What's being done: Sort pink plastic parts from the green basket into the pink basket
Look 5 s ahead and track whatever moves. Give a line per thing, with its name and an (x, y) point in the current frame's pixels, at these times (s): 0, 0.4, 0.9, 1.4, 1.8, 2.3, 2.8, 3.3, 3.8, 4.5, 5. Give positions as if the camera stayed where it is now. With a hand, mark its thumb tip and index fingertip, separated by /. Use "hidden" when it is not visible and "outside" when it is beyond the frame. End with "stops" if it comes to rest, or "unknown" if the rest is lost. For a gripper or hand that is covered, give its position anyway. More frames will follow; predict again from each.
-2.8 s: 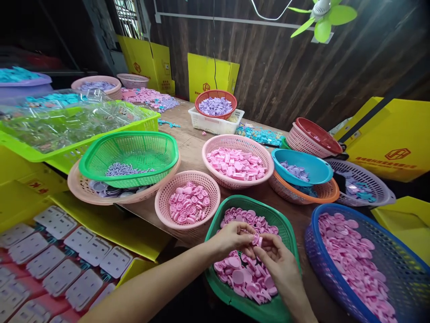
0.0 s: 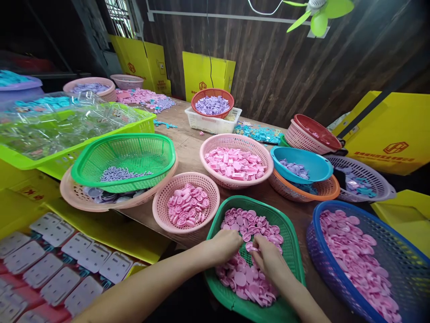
small pink plastic part: hidden hidden hidden hidden hidden hidden hidden (258, 249) (253, 240) (254, 241) (244, 226)
left hand: (238, 248)/(240, 251) (252, 251)/(258, 237) (256, 253)/(266, 246) (252, 243)/(252, 234) (254, 247)/(253, 238) (207, 206)/(209, 196) (240, 258)/(244, 262) (253, 251)/(252, 253) (252, 243)/(254, 240) (254, 250)/(252, 238) (238, 227)/(238, 222)
right hand: (256, 249)/(253, 251) (253, 244)/(253, 247) (254, 249)/(251, 249) (255, 242)/(252, 233) (252, 245)/(251, 238) (257, 251)/(252, 249) (257, 253)/(248, 252) (261, 248)/(260, 251) (255, 252)/(254, 246) (256, 251)/(256, 234) (256, 236)/(251, 225)

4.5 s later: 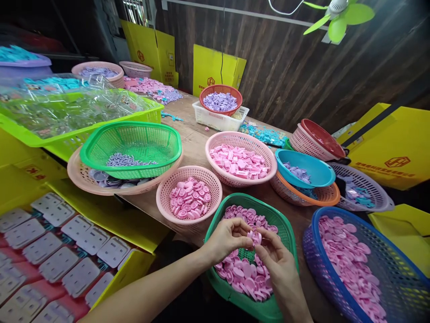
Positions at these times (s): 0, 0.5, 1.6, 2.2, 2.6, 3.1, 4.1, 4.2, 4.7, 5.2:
small pink plastic part: (255, 237) (246, 222) hidden hidden hidden hidden hidden hidden hidden hidden
small pink plastic part: hidden hidden hidden hidden hidden (273, 242) (258, 248) (258, 247) (252, 244) hidden
left hand: (256, 245)/(254, 233) (241, 222)/(240, 217) (238, 221)/(244, 216) (239, 225)/(244, 221) (240, 242)/(242, 244) (251, 261)/(254, 260) (256, 246)/(251, 243) (256, 246)/(251, 242) (252, 245)/(248, 244) (191, 189)/(197, 181)
right hand: (257, 246)/(258, 230) (256, 233)/(253, 222) (247, 245)/(238, 241) (249, 238)/(242, 232) (254, 237)/(248, 234) (274, 245)/(270, 237) (261, 249)/(256, 242) (262, 250)/(256, 242) (253, 246)/(249, 242) (262, 250)/(257, 246)

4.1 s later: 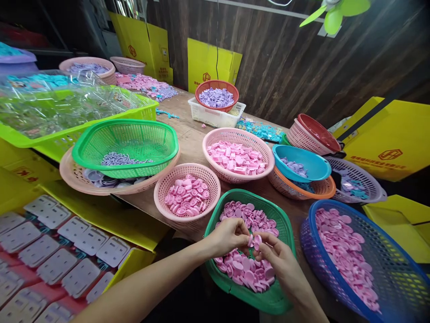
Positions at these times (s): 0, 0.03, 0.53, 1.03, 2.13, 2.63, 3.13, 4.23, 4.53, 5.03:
small pink plastic part: hidden hidden hidden hidden hidden hidden hidden (234, 212) (237, 213) (242, 218)
left hand: (255, 240)/(250, 237) (255, 240)/(250, 237) (250, 240)/(247, 238) (189, 187)/(194, 179) (234, 229)/(234, 230) unknown
right hand: (260, 243)/(255, 236) (260, 243)/(255, 236) (251, 240)/(248, 236) (261, 244)/(255, 240) (240, 231)/(235, 226) (248, 232)/(243, 231) (249, 236)/(239, 232) (242, 238)/(233, 225) (242, 239)/(234, 238) (251, 221)/(246, 219)

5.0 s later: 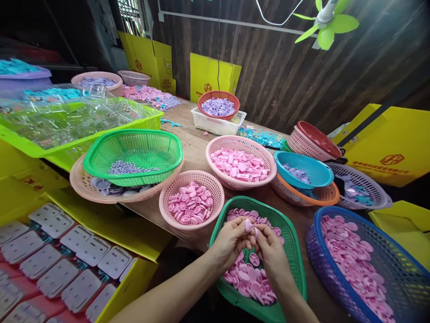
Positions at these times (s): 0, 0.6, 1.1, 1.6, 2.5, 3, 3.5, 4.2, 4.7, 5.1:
small pink plastic part: hidden hidden hidden hidden hidden hidden hidden (279, 228) (295, 239) (284, 239)
left hand: (249, 222)/(255, 224) (251, 225)/(257, 227) (253, 228)/(260, 229) (252, 229)/(258, 226) (241, 231)/(246, 230) unknown
right hand: (257, 229)/(252, 227) (262, 236)/(257, 227) (259, 238)/(253, 229) (261, 238)/(255, 230) (267, 254)/(264, 256) (273, 254)/(265, 251) (264, 249)/(261, 250) (278, 231)/(275, 223) (297, 238)/(292, 229) (286, 244)/(281, 230)

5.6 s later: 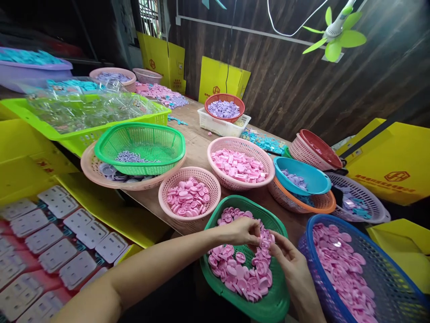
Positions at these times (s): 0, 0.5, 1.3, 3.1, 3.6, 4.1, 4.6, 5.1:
small pink plastic part: (271, 240) (256, 240) (252, 237) hidden hidden hidden hidden hidden
left hand: (263, 246)/(260, 241) (256, 243)/(250, 238) (249, 239)/(246, 235) (251, 275)/(269, 275) unknown
right hand: (271, 245)/(270, 232) (259, 243)/(256, 232) (253, 241)/(251, 231) (245, 244)/(238, 233) (242, 229)/(239, 223) (239, 225)/(235, 227) (235, 230)/(230, 229) (253, 240)/(245, 233)

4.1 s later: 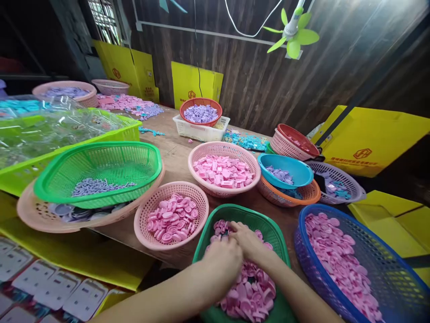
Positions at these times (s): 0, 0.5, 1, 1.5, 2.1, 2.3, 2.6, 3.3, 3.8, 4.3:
small pink plastic part: hidden hidden hidden (251, 243) (236, 249) (237, 250) (237, 248) hidden hidden hidden
left hand: (225, 272)/(227, 267) (213, 231)/(221, 229) (224, 244)/(226, 246) (234, 245)/(237, 247) (236, 249)/(239, 242) (237, 249)/(242, 245) (234, 246)/(236, 243) (237, 248)/(236, 237) (242, 251)/(243, 243) (238, 254)/(245, 253)
right hand: (234, 239)/(231, 242) (231, 246)/(226, 244) (251, 253)/(242, 247) (252, 243)/(252, 249) (242, 257)/(239, 246) (240, 256)/(236, 243) (239, 257)/(237, 241) (251, 255)/(248, 243) (249, 257)/(245, 245) (252, 249)/(246, 249)

